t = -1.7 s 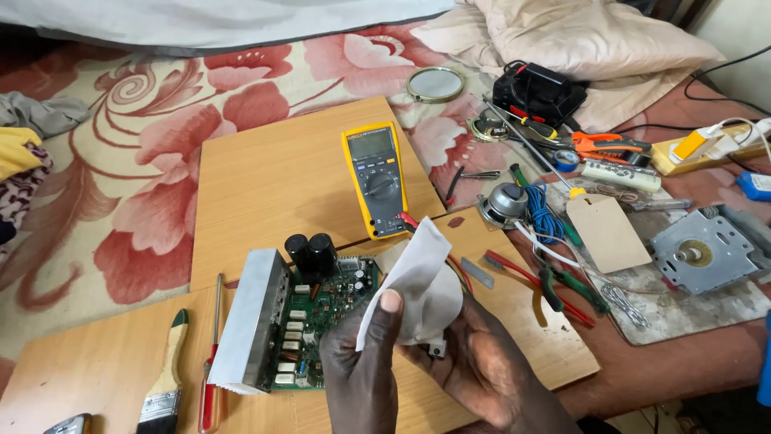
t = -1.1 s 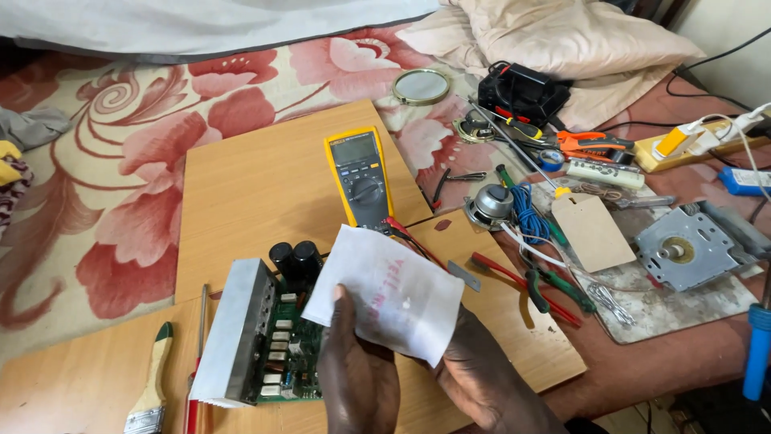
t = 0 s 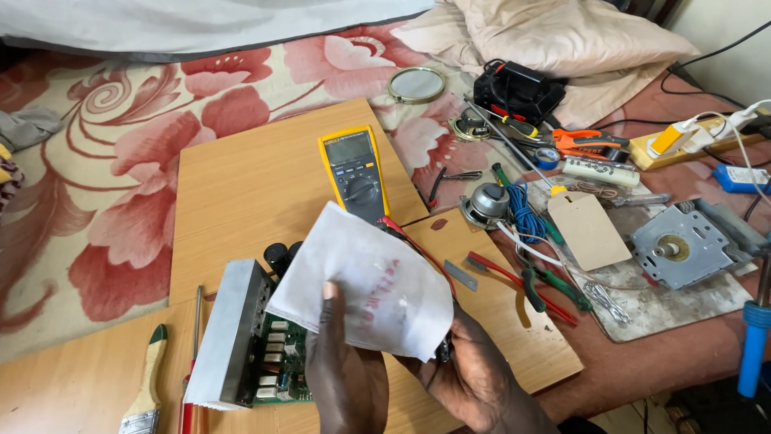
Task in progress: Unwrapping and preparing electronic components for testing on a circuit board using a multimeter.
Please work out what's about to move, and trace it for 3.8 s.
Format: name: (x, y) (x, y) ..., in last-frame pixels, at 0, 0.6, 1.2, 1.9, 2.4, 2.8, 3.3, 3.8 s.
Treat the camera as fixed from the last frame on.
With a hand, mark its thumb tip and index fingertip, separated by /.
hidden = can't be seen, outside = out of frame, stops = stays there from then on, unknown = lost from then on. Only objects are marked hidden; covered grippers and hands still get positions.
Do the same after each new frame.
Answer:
white paper packet with red writing: (367, 285) (301, 293) (323, 301) (336, 319) (397, 317) (385, 304) (382, 290) (370, 292)
bunch of small electronic components: (443, 350) (450, 319) (467, 317) (462, 318) (457, 312) (437, 317) (431, 296) (418, 304)
left hand: (329, 294)/(334, 278) (266, 293)/(270, 269) (304, 292)/(281, 269) (317, 304)/(319, 292) (381, 305)/(341, 269) (405, 349)/(400, 311) (412, 336)/(401, 298) (373, 304)/(395, 292)
right hand: (432, 295)/(396, 283) (450, 284)/(426, 287) (471, 274)/(454, 278) (463, 279)/(432, 270) (464, 266)/(437, 266) (434, 277)/(415, 275) (422, 257)/(407, 254) (417, 260)/(402, 258)

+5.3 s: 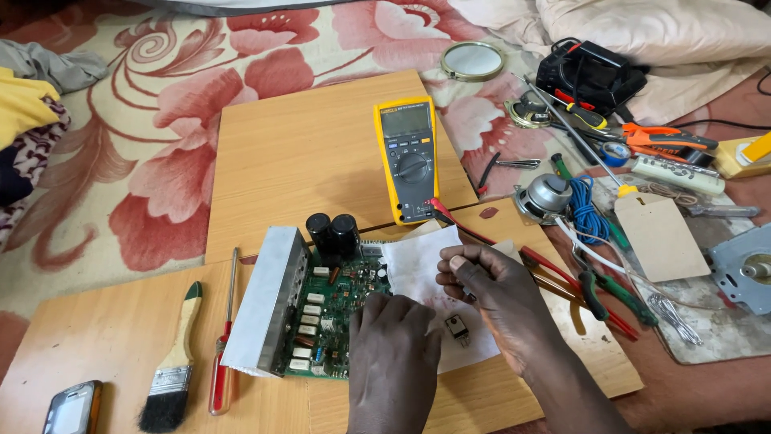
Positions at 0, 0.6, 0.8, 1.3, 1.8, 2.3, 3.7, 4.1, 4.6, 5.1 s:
white paper packet with red writing: (436, 299) (434, 292) (439, 295) (439, 295) (434, 292) (428, 286) (388, 210) (303, 151) (320, 163) (332, 180)
bunch of small electronic components: (458, 325) (455, 314) (455, 314) (455, 314) (451, 314) (445, 310) (400, 239) (320, 175) (324, 188) (343, 189)
left hand: (438, 332)/(430, 324) (439, 339)/(432, 319) (431, 327)/(428, 332) (420, 319)/(403, 327) (424, 346)/(408, 336) (415, 319)/(417, 324) (372, 267)/(372, 226) (291, 193)/(302, 165) (305, 191)/(323, 175) (264, 254)/(260, 243)
right hand: (454, 261)/(443, 255) (469, 244)/(441, 257) (472, 245)/(457, 243) (485, 258)/(479, 249) (467, 277)/(464, 257) (464, 274)/(465, 266) (426, 208)/(424, 219) (349, 158)/(346, 163) (355, 179)/(351, 179) (471, 292)/(466, 280)

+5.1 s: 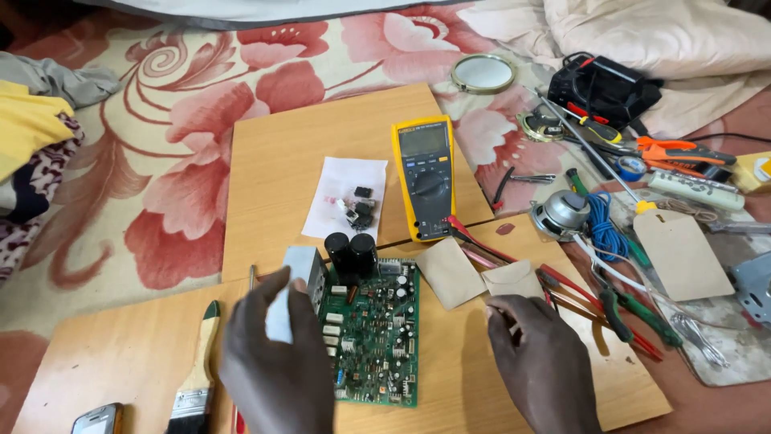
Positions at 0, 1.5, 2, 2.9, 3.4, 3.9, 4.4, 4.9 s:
small brown paper envelope: (449, 272) (468, 301) (472, 311) (470, 314) (468, 313) hidden hidden hidden
small brown paper envelope: (513, 283) (512, 295) (513, 298) (517, 334) (504, 327) (479, 324) (465, 330) (464, 304)
red and black multimeter test leads: (499, 256) (499, 256) (499, 256) (520, 268) (524, 267) (546, 266) stops
left hand: (293, 287)/(287, 275) (496, 349)/(489, 317) (498, 358)/(488, 333) (497, 358)/(486, 344) (497, 369)/(486, 330) (478, 325)/(453, 290) (455, 306)/(464, 314) (433, 306)/(453, 288)
right hand: (494, 317)/(488, 304) (522, 298)/(535, 250) (506, 306)/(524, 256) (524, 289)/(518, 260) (512, 297)/(520, 266) (501, 293)/(494, 274) (482, 310)/(477, 289) (468, 323)/(454, 303)

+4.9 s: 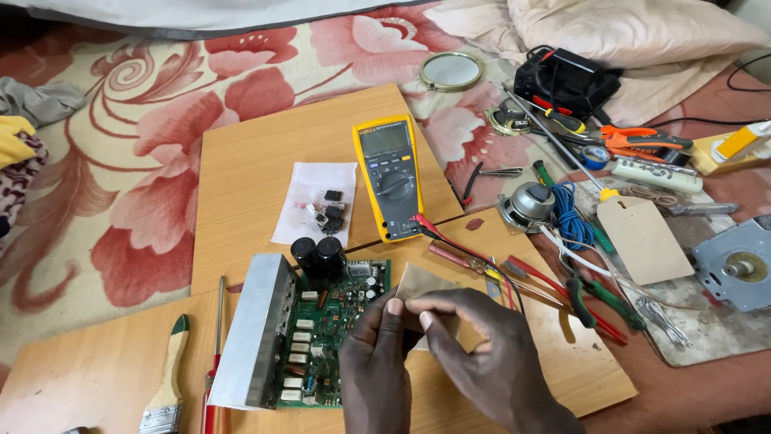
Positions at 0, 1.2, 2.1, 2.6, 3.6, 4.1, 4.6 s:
small brown paper envelope: (424, 301) (432, 312) (433, 325) (401, 300) (442, 298) (429, 277) (403, 289)
grey utility knife blade: (493, 286) (493, 286) (493, 286) hidden hidden (483, 308) (444, 301)
left hand: (396, 305)/(416, 286) (407, 307)/(421, 303) (402, 299)/(411, 309) (400, 307)/(379, 293) (432, 311)/(421, 315) (430, 311)/(419, 302) (420, 306)/(397, 311)
right hand: (425, 320)/(410, 301) (453, 304)/(439, 295) (417, 312)/(416, 307) (438, 303)/(433, 292) (497, 312)/(487, 297) (493, 321)/(487, 302) (450, 309)/(445, 310)

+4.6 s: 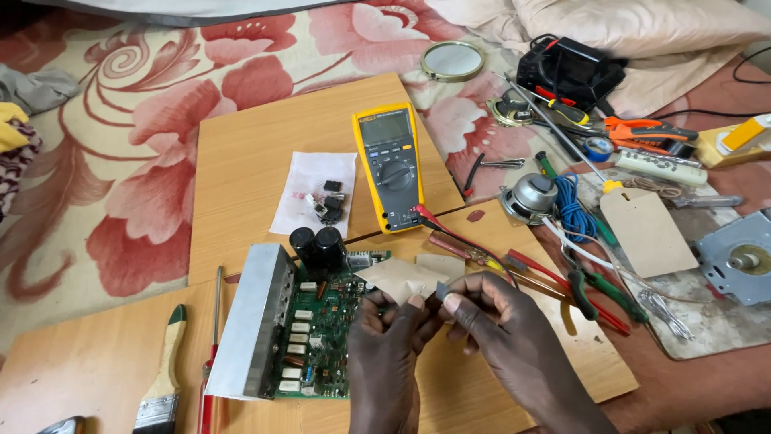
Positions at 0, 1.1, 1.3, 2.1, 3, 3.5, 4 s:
small brown paper envelope: (401, 280) (409, 266) (406, 262) (404, 272) (406, 275) (407, 281) (398, 286)
grey utility knife blade: (442, 292) (438, 297) (442, 296) hidden (463, 299) (463, 303) (454, 315)
left hand: (418, 297)/(395, 302) (426, 292)/(424, 272) (425, 291)/(424, 276) (413, 289)/(422, 280) (416, 289)/(426, 288) (420, 293)/(430, 299) (415, 290)/(418, 293)
right hand: (449, 300)/(443, 302) (447, 299)/(444, 299) (464, 297)/(447, 292) (436, 296)/(440, 303) (434, 295)/(437, 303) (432, 298)/(442, 308) (430, 311)/(438, 319)

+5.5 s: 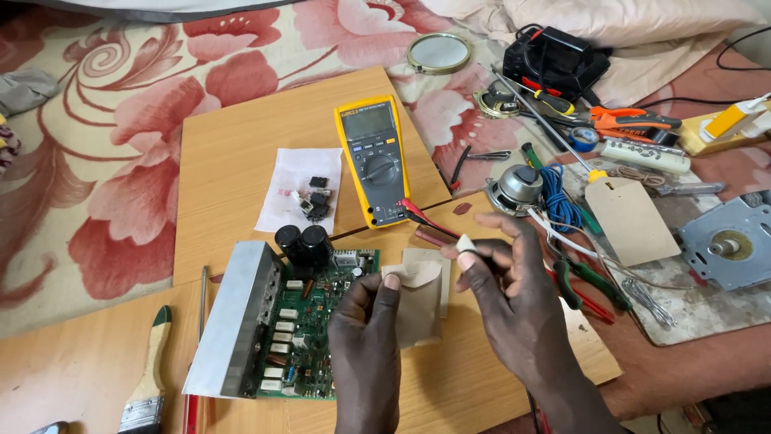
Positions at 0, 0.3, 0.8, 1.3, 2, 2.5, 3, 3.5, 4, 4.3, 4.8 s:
small brown paper envelope: (413, 304) (421, 316) (427, 320) (431, 321) (411, 315) (418, 319) (409, 309) (415, 314) (423, 319) (423, 317) (420, 311)
grey utility knife blade: (479, 252) (461, 267) (454, 270) (460, 273) (465, 323) (469, 363) (482, 358) (511, 332) (566, 291) (563, 284) hidden
left hand: (392, 279)/(407, 280) (408, 282)/(413, 283) (424, 291)/(427, 284) (434, 298)/(431, 286) (412, 293)/(415, 292) (418, 288)/(417, 290) (391, 293)/(396, 285) (402, 283)/(402, 285) (407, 285)/(409, 287) (406, 283)/(408, 286) (391, 287)/(407, 275)
right hand: (468, 257)/(478, 226) (450, 276)/(440, 262) (448, 272)/(440, 277) (455, 271)/(449, 257) (426, 302)/(429, 292) (432, 291)/(429, 298) (429, 294)/(434, 305) (489, 252)/(489, 250) (554, 203)/(550, 203) (541, 175)/(540, 175) (480, 215)/(479, 223)

